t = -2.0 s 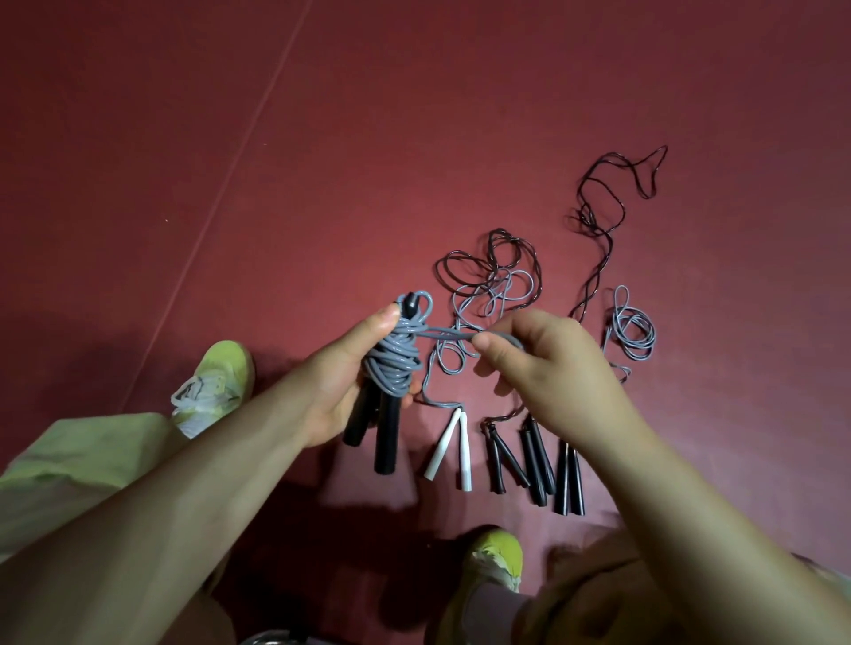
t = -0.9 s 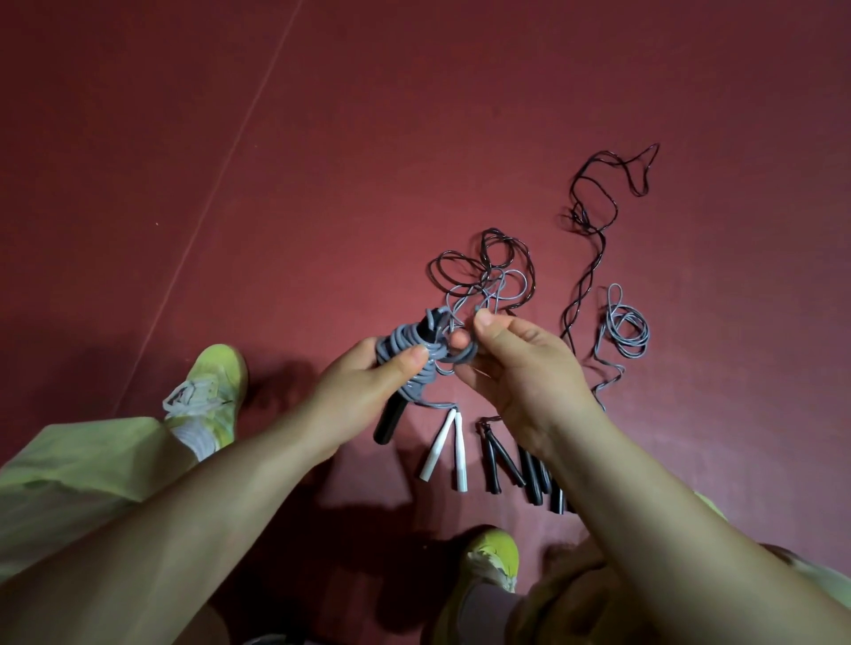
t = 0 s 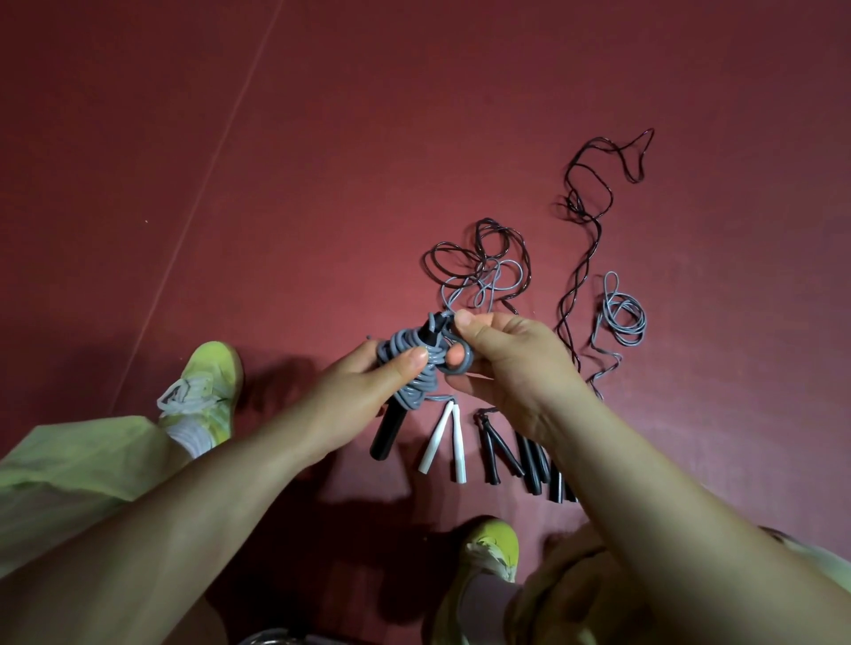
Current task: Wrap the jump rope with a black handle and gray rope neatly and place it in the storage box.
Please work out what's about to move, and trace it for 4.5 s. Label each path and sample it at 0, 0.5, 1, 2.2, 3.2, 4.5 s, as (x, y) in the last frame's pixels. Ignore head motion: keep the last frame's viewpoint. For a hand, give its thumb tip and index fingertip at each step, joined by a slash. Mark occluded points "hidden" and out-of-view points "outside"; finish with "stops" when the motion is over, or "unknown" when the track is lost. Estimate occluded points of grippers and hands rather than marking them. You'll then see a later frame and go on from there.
gray jump rope with black handles: (411, 370) (412, 368) (401, 353) (414, 378) (429, 427) (765, 620)
left hand: (422, 353)/(426, 353) (430, 353)/(427, 354) (429, 347)/(426, 332) (428, 370)/(434, 345) (462, 408)/(460, 395) (768, 594)/(706, 540)
right hand: (449, 309)/(448, 328) (452, 300)/(444, 323) (455, 288)/(449, 303) (436, 329)/(438, 346) (428, 328)/(450, 352) (796, 624)/(733, 604)

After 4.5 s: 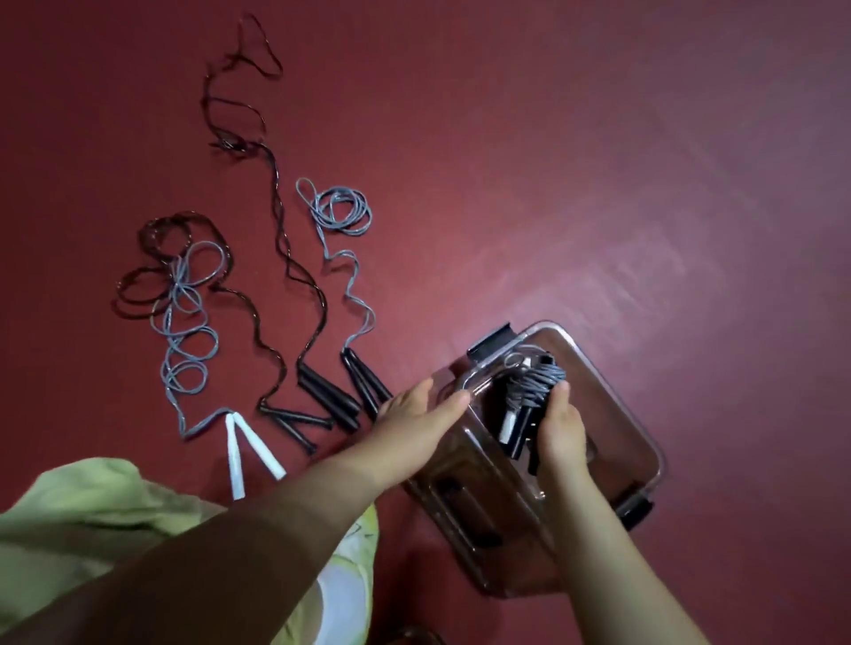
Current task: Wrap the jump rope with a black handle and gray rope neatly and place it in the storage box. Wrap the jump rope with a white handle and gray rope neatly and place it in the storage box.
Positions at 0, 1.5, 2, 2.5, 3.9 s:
gray jump rope with black handles: (529, 396) (351, 387) hidden hidden hidden
gray jump rope with white handles: (226, 416) (226, 416) (210, 433) outside outside
left hand: (465, 389)/(434, 371) (132, 408)/(147, 407) (122, 440)/(153, 440) (87, 400)/(112, 396) outside
right hand: (559, 375)/(528, 394) (174, 384)/(185, 386) (201, 427)/(211, 428) outside outside

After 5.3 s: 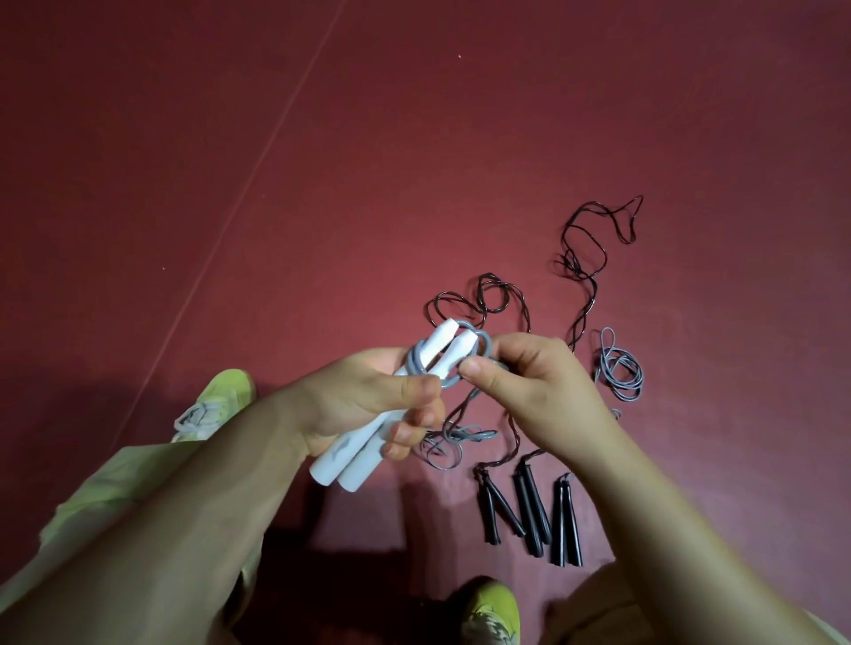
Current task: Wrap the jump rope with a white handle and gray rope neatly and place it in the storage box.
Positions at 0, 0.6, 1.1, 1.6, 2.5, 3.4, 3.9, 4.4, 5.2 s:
gray jump rope with white handles: (419, 375) (416, 373) (439, 416) (451, 381) (435, 366) (439, 373) (471, 355) (461, 354) (462, 375)
left hand: (449, 396)/(456, 381) (453, 359)/(460, 367) (470, 429)/(459, 439) (460, 371)/(461, 401) (449, 350)/(458, 361) (447, 383)/(401, 392) (448, 337)/(485, 422) (432, 331)/(456, 405) (470, 420)/(425, 404)
right hand: (452, 360)/(469, 378) (446, 349)/(504, 405) (472, 395)/(483, 402) (501, 304)/(484, 388) (466, 343)/(460, 389) (455, 344)/(460, 395) (493, 340)/(486, 363) (476, 327)/(478, 370) (465, 335)/(473, 391)

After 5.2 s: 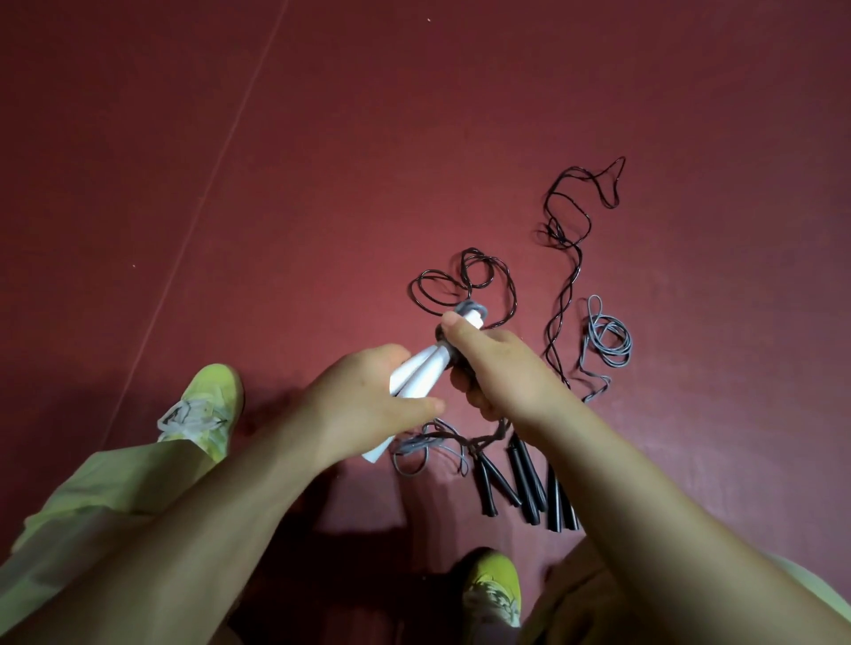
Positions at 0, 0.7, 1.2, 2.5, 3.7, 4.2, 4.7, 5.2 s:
gray jump rope with white handles: (436, 354) (439, 343) (434, 341) (425, 341) (442, 327) (439, 340) (450, 336) (453, 329)
left hand: (449, 398)/(403, 385) (436, 361)/(436, 399) (428, 372)/(387, 380) (407, 335)/(409, 392) (412, 312)/(455, 393) (424, 345)/(392, 382) (414, 308)/(465, 378) (413, 321)/(458, 394)
right hand: (438, 312)/(450, 369) (450, 305)/(450, 354) (446, 309)/(441, 385) (440, 322)/(451, 388) (462, 289)/(466, 357) (446, 310)/(434, 373) (459, 302)/(454, 336) (470, 284)/(470, 348)

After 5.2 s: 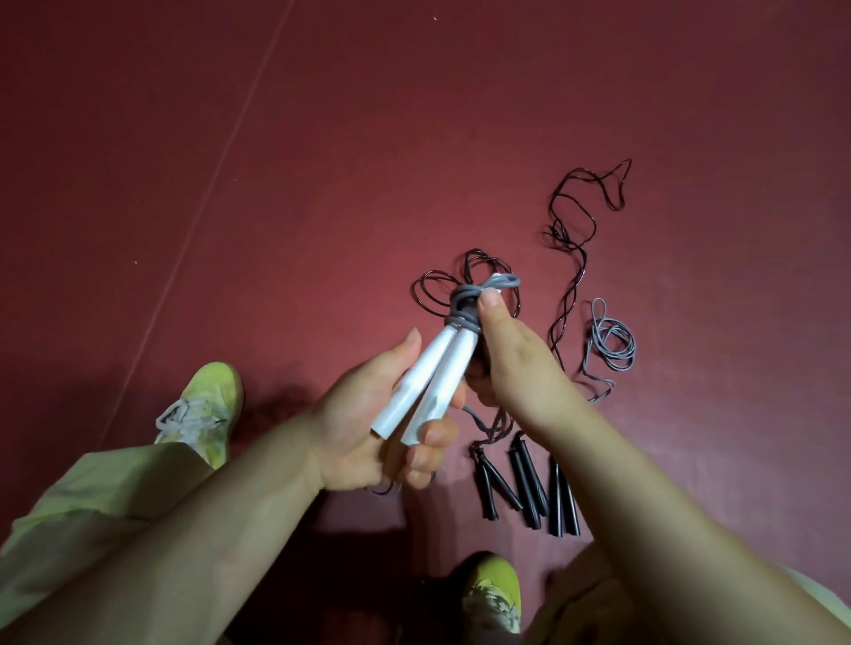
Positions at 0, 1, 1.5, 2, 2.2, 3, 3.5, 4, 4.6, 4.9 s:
gray jump rope with white handles: (459, 332) (452, 343) (451, 331) (444, 333) (446, 337) (472, 335) (451, 344) (470, 352) (609, 491) (597, 432)
left hand: (418, 324)/(464, 399) (452, 375)/(431, 381) (415, 315)/(457, 402) (427, 330)/(424, 391) (430, 345)/(399, 384) (423, 323)/(475, 418) (435, 337)/(445, 417) (459, 379)/(412, 398) (565, 435)/(591, 641) (582, 412)/(582, 497)
right hand: (476, 286)/(476, 352) (474, 326)/(468, 351) (475, 302)/(451, 342) (463, 307)/(450, 367) (456, 309)/(436, 372) (481, 286)/(465, 338) (474, 300)/(469, 373) (452, 328)/(476, 394) (627, 472)/(551, 490) (611, 411)/(621, 505)

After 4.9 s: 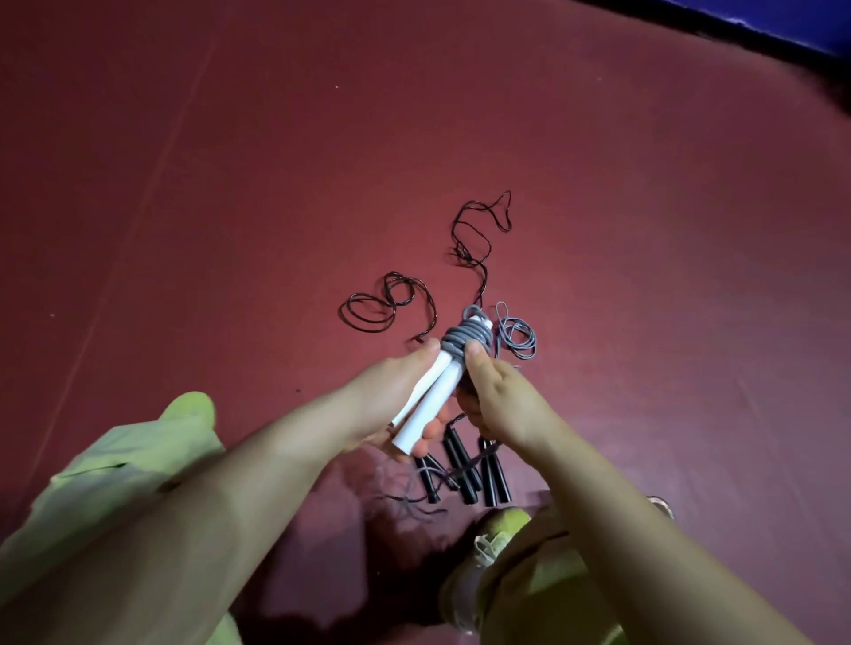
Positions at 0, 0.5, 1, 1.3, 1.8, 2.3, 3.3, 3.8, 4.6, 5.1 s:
gray jump rope with white handles: (456, 350) (457, 329) (484, 321) (451, 321) (418, 340) (428, 343) (436, 331) (428, 344) (437, 339) (428, 337)
left hand: (443, 337)/(453, 396) (437, 335)/(418, 370) (452, 316)/(502, 392) (418, 320)/(448, 369) (403, 338)/(415, 393) (408, 358)/(386, 379) (402, 334)/(434, 382) (403, 341)/(422, 389) (437, 363)/(412, 383) (404, 330)/(427, 391)
right hand: (466, 338)/(476, 394) (456, 318)/(436, 372) (486, 320)/(466, 351) (457, 310)/(447, 353) (425, 335)/(439, 389) (417, 325)/(415, 373) (436, 310)/(429, 377) (435, 330)/(429, 382) (431, 334)/(441, 358) (426, 321)/(434, 362)

